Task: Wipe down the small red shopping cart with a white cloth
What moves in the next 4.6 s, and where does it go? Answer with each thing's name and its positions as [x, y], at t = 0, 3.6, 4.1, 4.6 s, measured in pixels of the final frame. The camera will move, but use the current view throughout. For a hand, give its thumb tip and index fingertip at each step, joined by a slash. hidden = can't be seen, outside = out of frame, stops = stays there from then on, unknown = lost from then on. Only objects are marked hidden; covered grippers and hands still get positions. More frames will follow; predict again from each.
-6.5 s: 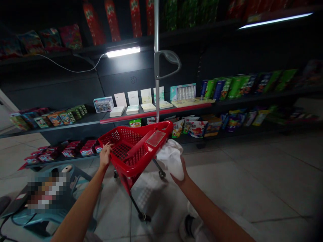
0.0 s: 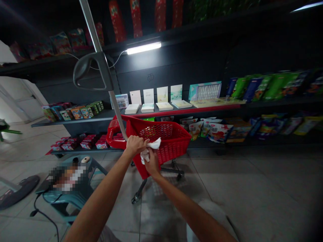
white cloth: [150, 149] hidden [176, 145] [186, 142]
left hand: [150, 140]/[140, 145] [144, 142]/[136, 146] [144, 143]/[136, 147] [143, 143]/[134, 147]

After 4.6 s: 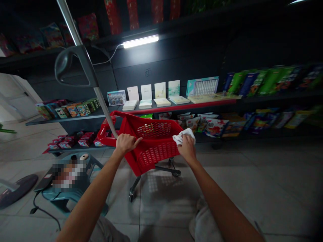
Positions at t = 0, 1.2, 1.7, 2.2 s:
small red shopping cart: [149, 143] [146, 147] [145, 149] [143, 150]
white cloth: [184, 136] [163, 161] [156, 167] [143, 174]
left hand: [141, 138]/[132, 143] [125, 140]/[109, 132] [123, 144]/[112, 133] [125, 144]/[112, 134]
right hand: [180, 143]/[179, 137] [166, 161]/[165, 162] [158, 169]/[157, 169] [146, 178]/[138, 171]

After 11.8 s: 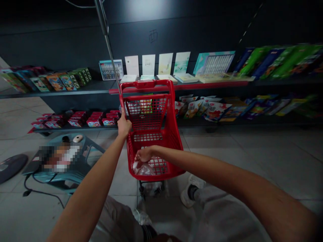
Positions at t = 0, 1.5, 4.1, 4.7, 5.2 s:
small red shopping cart: [150, 138] [154, 137] [159, 128] [162, 127] [163, 125]
white cloth: [142, 167] [173, 146] [184, 120] [191, 131] [148, 165]
left hand: [127, 122]/[121, 108] [129, 122]/[121, 108] [147, 153]/[143, 159] [150, 146]/[142, 155] [151, 143]/[146, 151]
right hand: [140, 171]/[139, 169] [168, 138]/[166, 140] [176, 116]/[176, 117] [193, 129]/[194, 125] [147, 158]/[143, 157]

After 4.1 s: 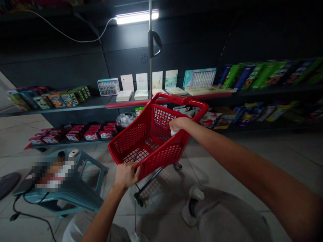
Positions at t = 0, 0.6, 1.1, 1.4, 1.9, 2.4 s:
white cloth: [174, 132] [182, 141] [141, 178] [148, 172] [178, 143] [147, 172]
left hand: [139, 166]/[136, 172] [142, 159]/[135, 167] [143, 155]/[139, 164] [149, 150]/[144, 157] stops
right hand: [166, 128]/[167, 129] [184, 139]/[185, 135] [140, 171]/[137, 170] [146, 165]/[144, 164] [180, 140]/[180, 137] [146, 165]/[143, 162]

